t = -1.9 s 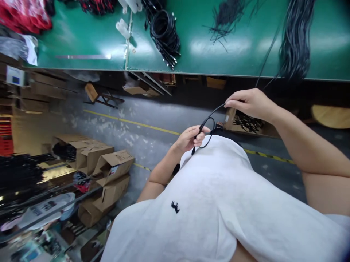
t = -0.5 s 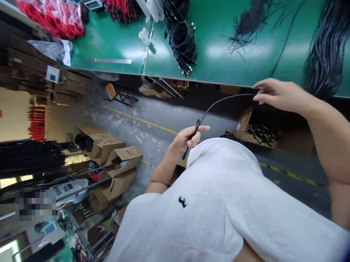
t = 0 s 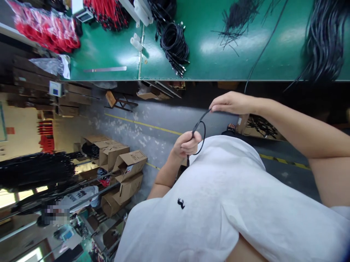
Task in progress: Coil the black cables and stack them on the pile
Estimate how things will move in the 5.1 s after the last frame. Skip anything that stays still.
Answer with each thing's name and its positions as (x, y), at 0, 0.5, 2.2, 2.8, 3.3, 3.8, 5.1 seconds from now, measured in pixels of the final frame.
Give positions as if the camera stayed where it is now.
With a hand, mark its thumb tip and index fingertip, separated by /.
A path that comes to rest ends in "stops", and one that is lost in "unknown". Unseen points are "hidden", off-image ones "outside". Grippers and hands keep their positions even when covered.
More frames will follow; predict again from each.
black cable: (199, 134) (188, 121) (167, 126) (212, 133) (203, 134) (181, 124) (180, 127)
left hand: (186, 126)/(192, 138) (185, 117)/(194, 123) (158, 117)/(162, 117) (202, 137)/(203, 150) (183, 123)/(192, 127) (161, 115)/(164, 107) (162, 118)/(169, 113)
right hand: (215, 106)/(212, 110) (237, 161)/(235, 165) (258, 131)/(257, 136) (234, 112)/(230, 116) (245, 91)/(242, 95) unknown

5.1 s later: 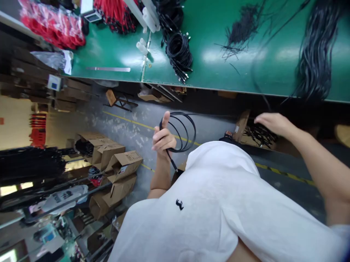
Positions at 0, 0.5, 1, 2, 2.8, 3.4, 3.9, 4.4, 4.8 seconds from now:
black cable: (179, 132) (211, 137) (182, 125) (190, 130) (210, 154) (201, 148) (197, 130) (203, 108) (205, 96)
left hand: (162, 122)/(170, 117) (211, 144)/(218, 152) (189, 121)/(194, 119) (178, 119)/(185, 114) (223, 161)/(220, 166) (202, 139)/(197, 146) (194, 125)/(192, 126) (202, 97)/(202, 109) (208, 98)/(207, 104)
right hand: (251, 121)/(251, 126) (225, 123)/(227, 129) unknown

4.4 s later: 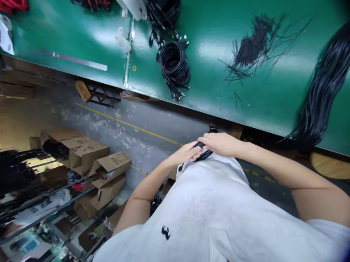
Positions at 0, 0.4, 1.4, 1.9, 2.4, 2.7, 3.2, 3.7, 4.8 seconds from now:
black cable: (202, 151) (209, 131) (217, 91) (218, 84) (220, 93) (210, 101) (207, 117) (212, 129) (204, 90)
black twist tie: hidden hidden (246, 65) (260, 51) (214, 112) (205, 112) hidden hidden hidden
left hand: (203, 145)/(201, 152) (209, 143)/(206, 145) (206, 104)/(199, 119) (209, 99)/(204, 111) (216, 105)/(211, 115) (206, 110)/(202, 106) (207, 122)/(210, 122) (214, 120)/(214, 111) (213, 106)/(213, 98)
right hand: (202, 148)/(198, 143) (209, 140)/(198, 137) (246, 67)/(247, 67) (265, 49)/(259, 49) (209, 114)/(212, 119) (202, 110)/(204, 116) (208, 123)/(207, 123) (214, 121)/(215, 122) (215, 100)/(216, 103)

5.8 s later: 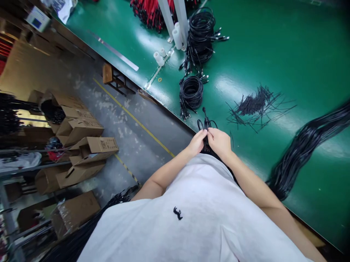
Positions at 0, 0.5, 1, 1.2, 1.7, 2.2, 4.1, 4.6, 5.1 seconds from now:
black cable: (207, 131) (207, 111) (196, 85) (193, 88) stops
black cable: hidden hidden hidden hidden hidden hidden (213, 204) (172, 182) (172, 202)
left hand: (209, 131)/(210, 131) (194, 113)/(193, 125) (189, 89)/(189, 85) (188, 97)/(183, 87) (180, 97)/(174, 87) (206, 142)/(207, 138) (185, 209)/(189, 206) (151, 190)/(151, 191) (168, 203)/(174, 198)
right hand: (209, 133)/(207, 136) (219, 120)/(222, 117) (210, 88)/(207, 91) (202, 92)/(203, 96) (207, 120)/(204, 123) (240, 176)/(238, 180) unknown

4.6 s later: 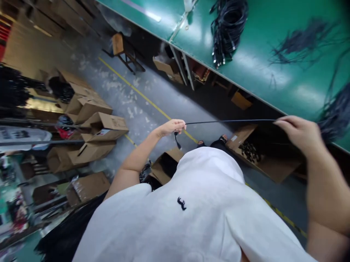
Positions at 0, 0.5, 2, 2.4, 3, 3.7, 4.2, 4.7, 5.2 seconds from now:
black cable: (211, 122) (215, 138) (206, 117) (217, 106) (215, 104) (243, 131) (208, 112) (240, 132) (208, 111)
left hand: (190, 126)/(188, 131) (212, 137)/(214, 137) (194, 99)/(206, 106) (200, 91)/(214, 91) (204, 92)/(217, 95) (242, 127)/(237, 139) (216, 99)/(220, 96) (247, 133)/(246, 144) (214, 98)/(222, 99)
right hand: (270, 125)/(268, 126) (222, 138)/(224, 142) (267, 119)/(261, 123) (276, 133)/(268, 138) unknown

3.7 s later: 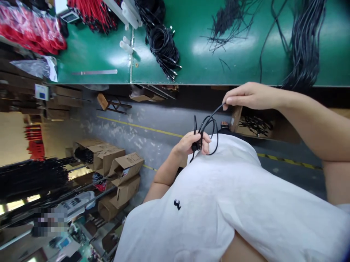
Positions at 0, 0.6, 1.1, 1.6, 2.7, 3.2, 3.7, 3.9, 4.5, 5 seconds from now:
black cable: (206, 134) (179, 128) (206, 135) (175, 128) (211, 134) (172, 127) (206, 130) (204, 131) (204, 146) (194, 120)
left hand: (200, 133)/(206, 142) (175, 117)/(180, 110) (208, 136)/(216, 142) (172, 119)/(180, 115) (211, 142)/(217, 151) (153, 123)/(157, 114) (211, 135)/(218, 138) (203, 133)/(209, 138) (205, 141)/(214, 150) (188, 114)/(189, 128)
right hand: (224, 101)/(224, 108) (230, 145)/(233, 146) (221, 126)/(226, 129) (238, 139)/(240, 141) (223, 131)/(230, 133) (259, 120)/(259, 122) (218, 122)/(222, 123) (222, 115)/(217, 111) (201, 137)/(199, 138) (196, 113)/(199, 109)

